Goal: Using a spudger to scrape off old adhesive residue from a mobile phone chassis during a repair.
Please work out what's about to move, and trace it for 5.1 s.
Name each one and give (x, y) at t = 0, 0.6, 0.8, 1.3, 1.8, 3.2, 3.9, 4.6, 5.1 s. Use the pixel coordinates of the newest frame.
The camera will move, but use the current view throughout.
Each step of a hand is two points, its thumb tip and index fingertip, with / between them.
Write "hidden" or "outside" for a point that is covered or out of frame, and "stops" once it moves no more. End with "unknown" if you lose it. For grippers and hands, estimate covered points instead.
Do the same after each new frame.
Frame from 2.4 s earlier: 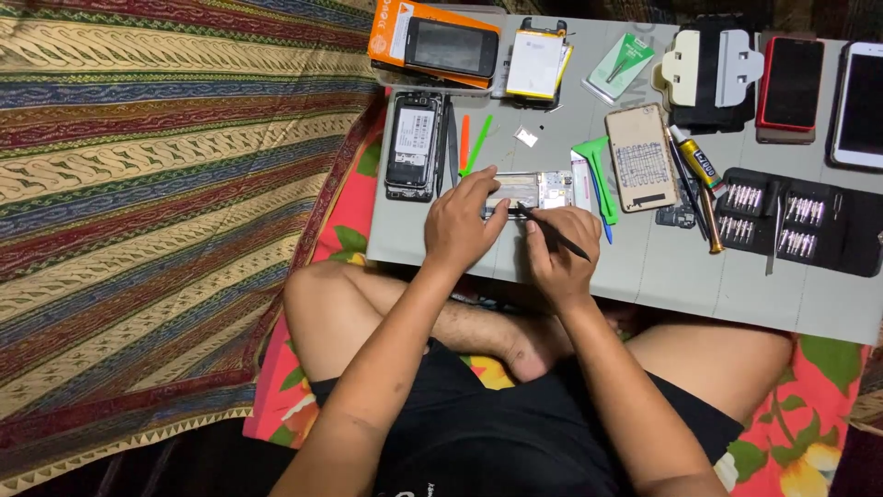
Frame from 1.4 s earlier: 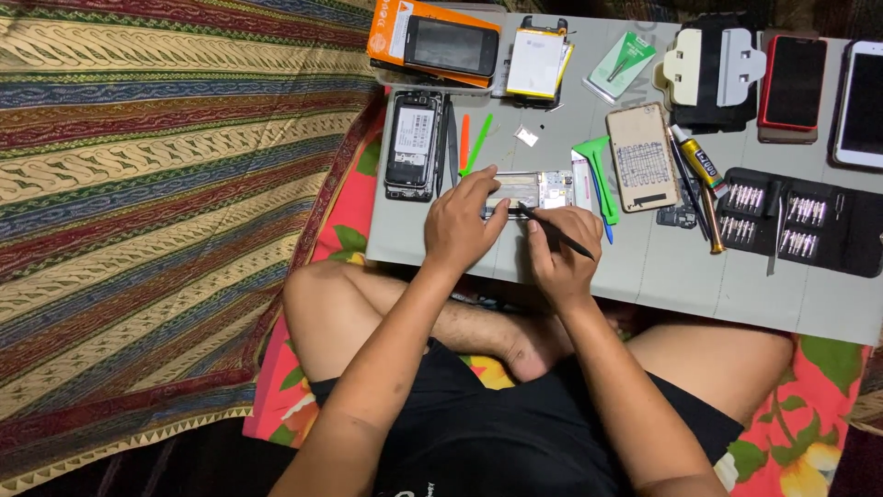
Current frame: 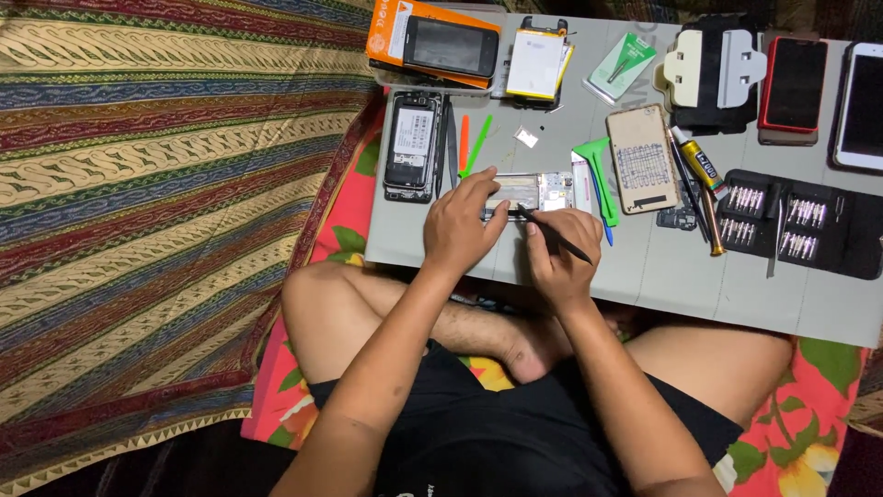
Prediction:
black spudger: (556, 236) (556, 236) (556, 236) (557, 237) (574, 231) (575, 205) stops
right hand: (530, 220)/(535, 217) (529, 220)/(534, 218) (530, 220)/(535, 218) (530, 221)/(534, 219) (546, 217)/(549, 217) (551, 202)/(553, 204) stops

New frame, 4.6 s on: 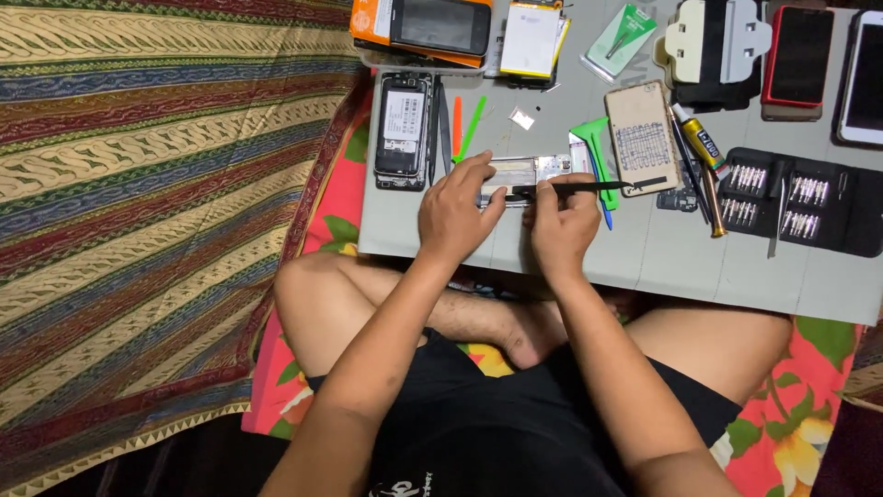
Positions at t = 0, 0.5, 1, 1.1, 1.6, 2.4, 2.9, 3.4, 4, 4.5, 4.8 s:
black spudger: (573, 186) (573, 188) (571, 187) (572, 189) (558, 198) (560, 202) (561, 203) stops
right hand: (547, 186)/(549, 188) (548, 187)/(551, 190) (543, 186)/(549, 188) (544, 187)/(550, 190) (527, 185)/(524, 189) stops

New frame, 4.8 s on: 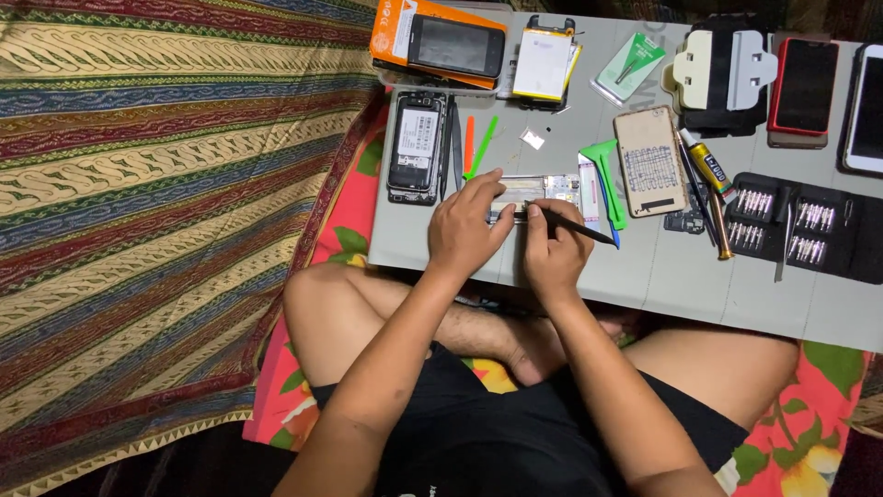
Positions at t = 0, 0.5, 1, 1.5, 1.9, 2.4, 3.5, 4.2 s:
black spudger: (571, 225) (576, 225) (568, 231) (569, 242) (569, 243) (569, 244) (560, 246) (558, 245)

